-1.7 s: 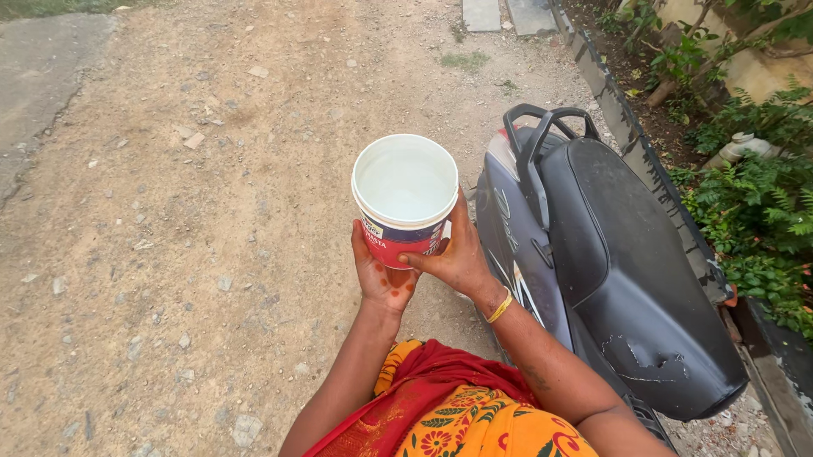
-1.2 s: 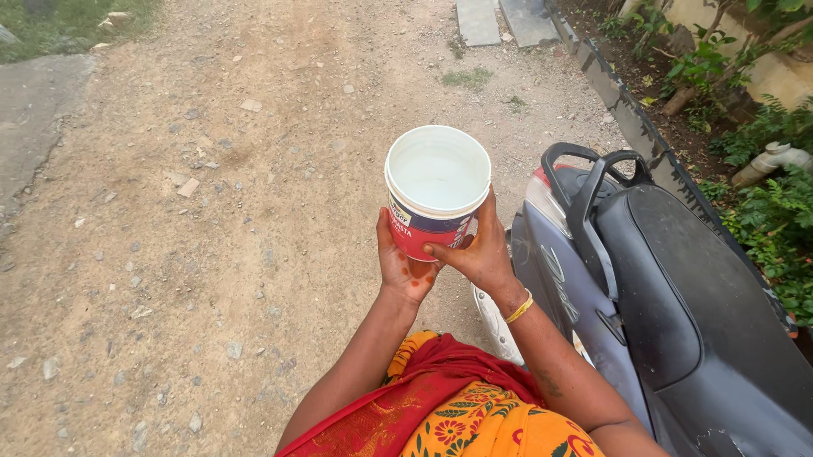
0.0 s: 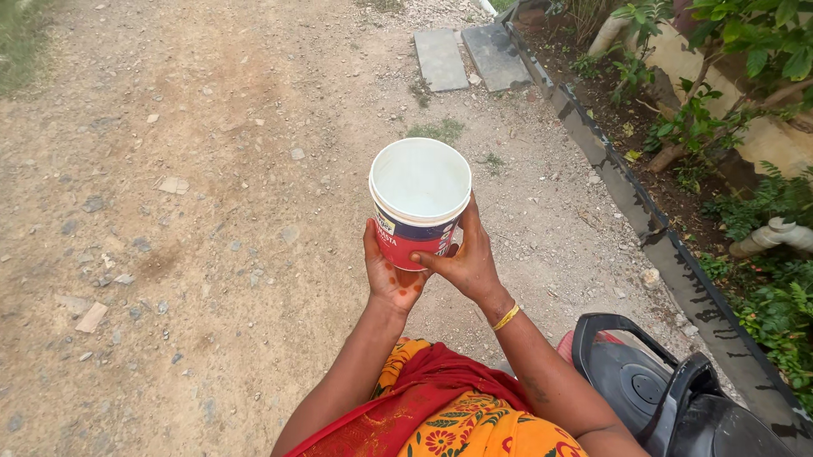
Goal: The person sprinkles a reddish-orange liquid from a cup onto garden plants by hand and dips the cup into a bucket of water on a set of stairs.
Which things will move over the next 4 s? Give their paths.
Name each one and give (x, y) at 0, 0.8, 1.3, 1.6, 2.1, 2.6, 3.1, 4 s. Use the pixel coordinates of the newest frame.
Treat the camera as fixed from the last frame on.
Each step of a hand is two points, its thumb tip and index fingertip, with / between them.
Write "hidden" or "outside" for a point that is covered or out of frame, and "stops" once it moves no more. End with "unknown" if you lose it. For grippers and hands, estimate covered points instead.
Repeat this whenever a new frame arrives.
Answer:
small red and white paint tub: (418, 203) (442, 17) outside outside outside outside outside outside
left hand: (366, 221)/(409, 206) (408, 23)/(440, 32) outside outside outside outside outside outside
right hand: (408, 259)/(459, 180) (422, 36)/(476, 7) outside outside outside outside outside outside

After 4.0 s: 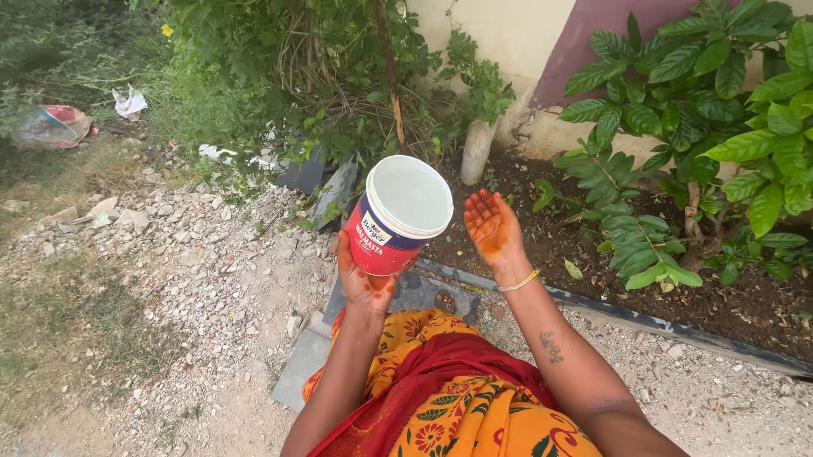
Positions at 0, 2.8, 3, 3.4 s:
small red and white paint tub: (396, 216) (672, 1) (679, 23) (731, 25)
left hand: (339, 233)/(370, 210) outside/(640, 4) outside/(646, 17) outside/(687, 22)

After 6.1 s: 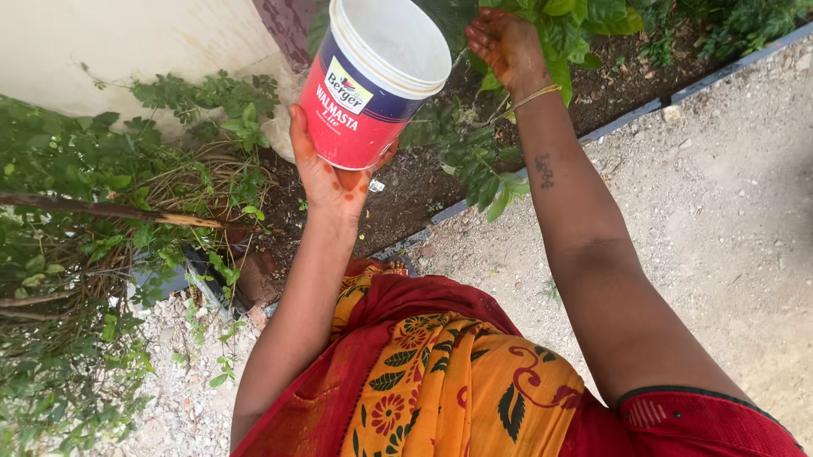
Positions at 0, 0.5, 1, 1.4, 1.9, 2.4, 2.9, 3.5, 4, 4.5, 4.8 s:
small red and white paint tub: (371, 81) (263, 143) (304, 217) (409, 231) (555, 195) (701, 177) outside outside outside outside outside
left hand: (290, 107)/(336, 82) (195, 197)/(242, 150) (231, 257)/(290, 212) (330, 255)/(389, 222) (493, 223)/(532, 191) (642, 183)/(678, 169) outside outside (806, 5)/outside outside outside
right hand: (492, 19)/(483, 9) (513, 23)/(501, 15) (629, 186)/(627, 159) (693, 293)/(691, 276) (762, 316)/(765, 301) (808, 325)/outside outside outside outside outside outside

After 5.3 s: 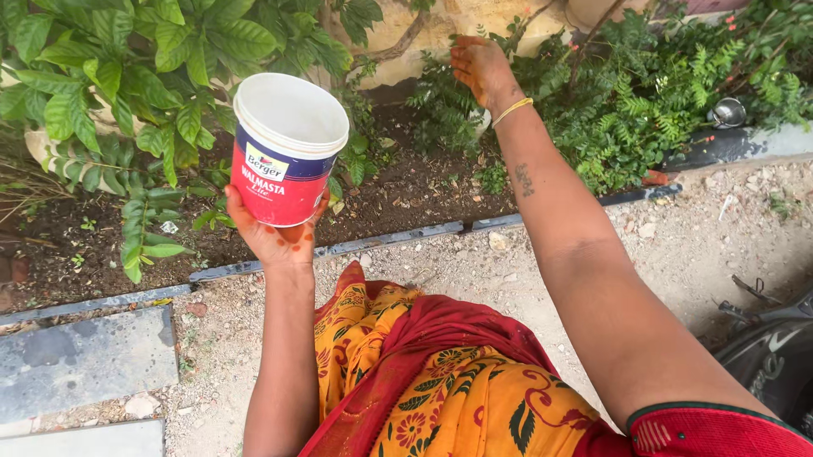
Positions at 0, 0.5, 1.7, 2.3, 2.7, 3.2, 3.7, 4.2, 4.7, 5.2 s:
small red and white paint tub: (287, 150) (459, 132) outside outside (656, 31) outside outside outside outside (735, 19)
left hand: (225, 186)/(261, 155) (420, 131)/(404, 121) outside outside (624, 13)/(623, 18) outside (800, 8)/(768, 12) outside outside (735, 18)/outside
right hand: (462, 53)/(456, 41) (502, 84)/(492, 88) outside (724, 7)/(703, 6) (699, 6)/(683, 3) outside (798, 11)/(785, 17) outside outside (775, 28)/outside

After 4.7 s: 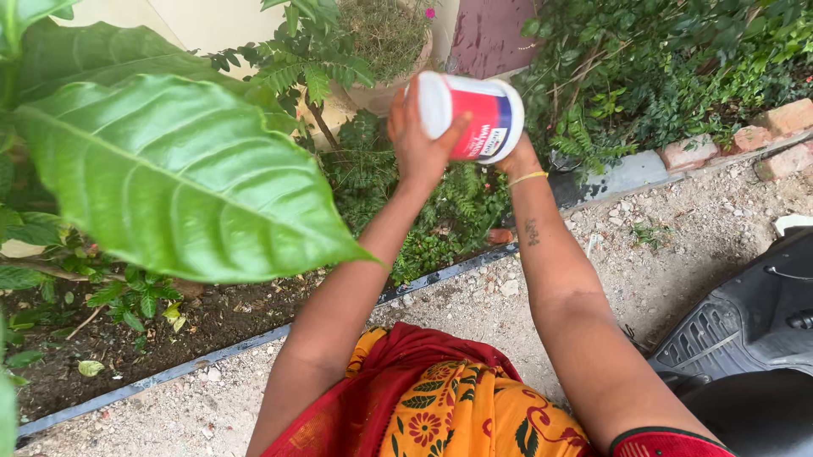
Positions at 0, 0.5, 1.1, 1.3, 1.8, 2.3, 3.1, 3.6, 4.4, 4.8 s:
small red and white paint tub: (467, 118) (303, 187) (99, 419) outside outside outside outside outside hidden outside
left hand: (468, 118)/(411, 76) (297, 189)/(243, 182) outside/(89, 423) outside outside outside outside outside outside outside
right hand: (500, 114)/(485, 109) (433, 145)/(422, 114) (94, 376)/(102, 361) outside outside outside outside outside unknown

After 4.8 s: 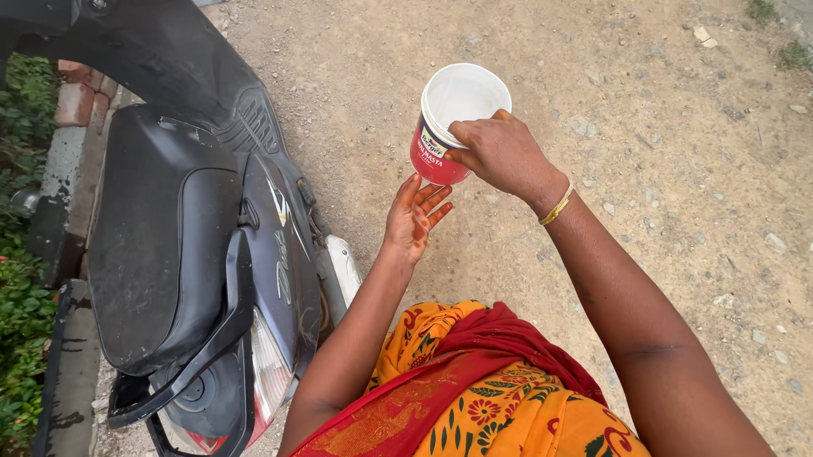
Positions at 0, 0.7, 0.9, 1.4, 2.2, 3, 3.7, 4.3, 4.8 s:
small red and white paint tub: (459, 123) outside outside outside outside outside outside outside outside
left hand: (417, 175)/(424, 170) (406, 8)/(406, 17) outside outside outside outside outside outside outside
right hand: (449, 158)/(462, 145) outside outside outside outside outside outside outside outside

